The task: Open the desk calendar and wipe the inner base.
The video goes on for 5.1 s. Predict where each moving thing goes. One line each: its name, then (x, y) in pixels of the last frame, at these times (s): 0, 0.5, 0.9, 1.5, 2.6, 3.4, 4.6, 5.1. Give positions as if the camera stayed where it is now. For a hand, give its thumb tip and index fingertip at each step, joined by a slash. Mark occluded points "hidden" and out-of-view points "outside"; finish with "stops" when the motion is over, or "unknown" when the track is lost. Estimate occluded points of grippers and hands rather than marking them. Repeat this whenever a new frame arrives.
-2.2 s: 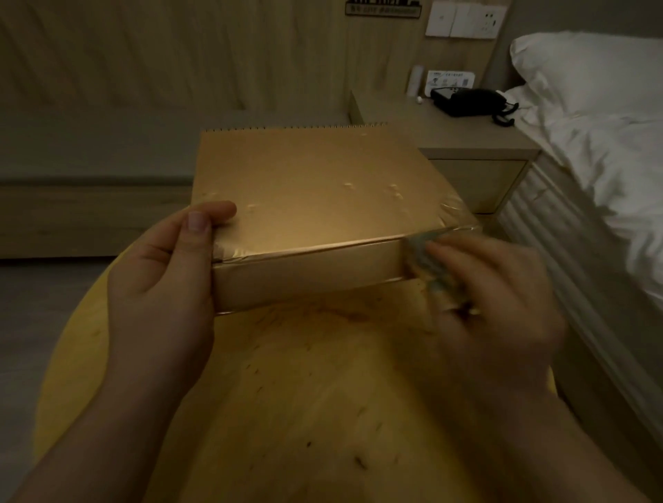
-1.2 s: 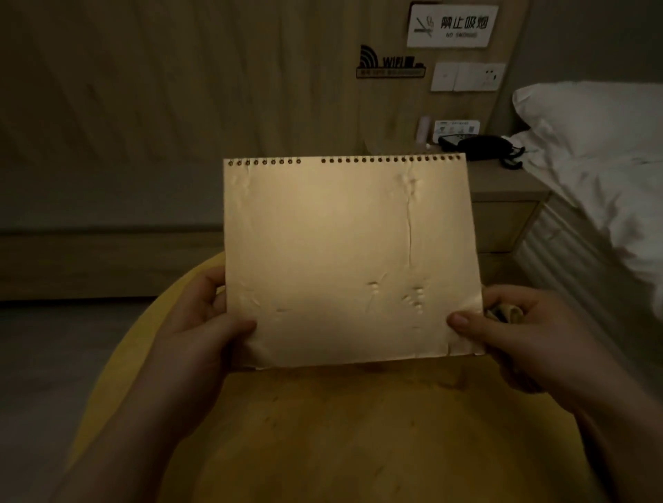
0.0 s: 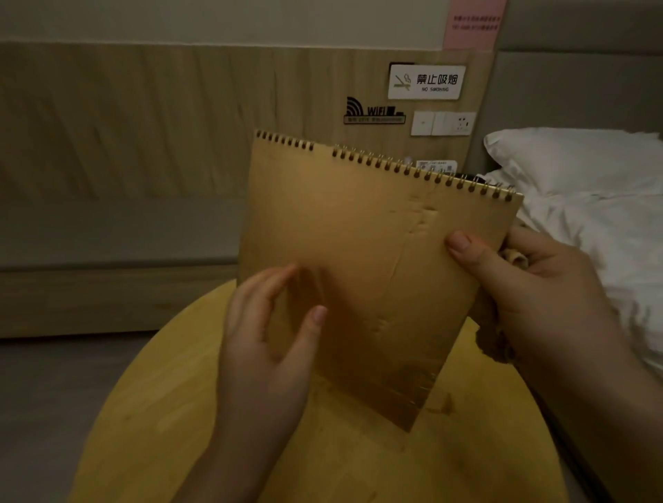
red and gold desk calendar: (368, 270) (328, 224) (301, 272) (340, 304) (328, 308) (346, 301) (339, 301) (327, 298)
yellow and green sponge cloth: (499, 311) (403, 298) (496, 293) (414, 291) (404, 380) (253, 405) (311, 393) (376, 378)
left hand: (314, 308)/(293, 267) (339, 324)/(306, 250) (257, 298)/(255, 269) (251, 325)/(273, 310) (244, 329)/(267, 310) (267, 326)/(292, 312) (259, 326)/(285, 314) (255, 320)/(278, 308)
right hand: (465, 226)/(450, 229) (313, 257)/(346, 251) (483, 266)/(437, 263) (435, 297)/(419, 273) (426, 397)/(403, 371) (264, 415)/(257, 395) (329, 405)/(308, 377) (393, 401)/(372, 370)

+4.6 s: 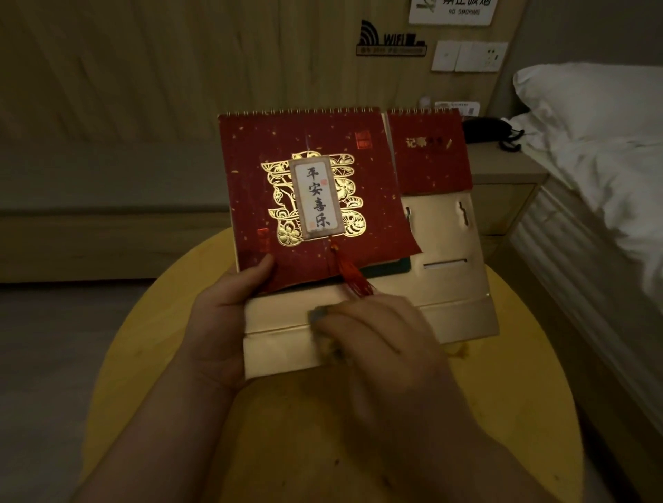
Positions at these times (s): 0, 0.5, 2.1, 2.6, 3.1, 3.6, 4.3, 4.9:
red and gold desk calendar: (357, 236) (343, 233) hidden hidden (378, 253) (433, 255) (451, 210) (445, 218)
yellow and green sponge cloth: (326, 330) (395, 318) hidden hidden (552, 318) (576, 309) (532, 279) (546, 308)
right hand: (347, 342)/(323, 315) (414, 340)/(391, 310) unknown

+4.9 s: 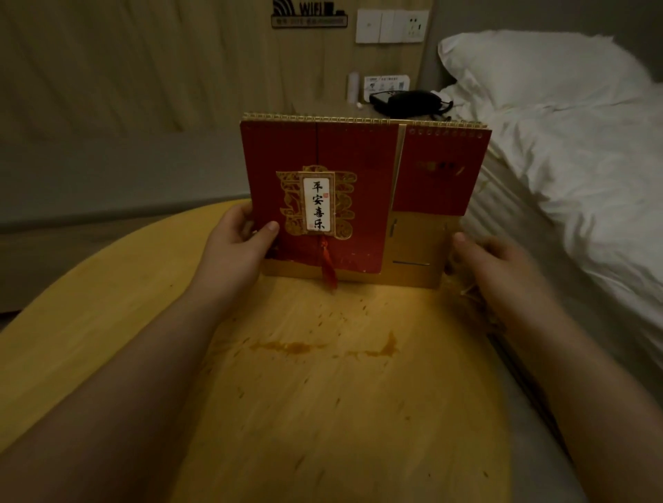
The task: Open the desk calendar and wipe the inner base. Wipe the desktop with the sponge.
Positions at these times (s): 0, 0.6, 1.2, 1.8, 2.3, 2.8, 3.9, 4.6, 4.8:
yellow and green sponge cloth: (468, 288) (408, 305) (394, 326) (327, 314) (317, 413) (251, 363) (204, 482) outside (134, 424)
left hand: (271, 223)/(271, 204) (434, 324)/(395, 276) (348, 297)/(341, 276) outside/(181, 423) (132, 494)/(116, 398) (134, 496)/(117, 399) (86, 477)/(71, 402) (50, 430)/(87, 408) (44, 412)/(91, 358)
right hand: (455, 229)/(452, 246) (424, 312)/(416, 273) (437, 321)/(427, 281) (329, 325)/(311, 289) (319, 439)/(296, 374) (244, 383)/(236, 329) outside/(167, 441) (171, 493)/(183, 489) (139, 384)/(141, 388)

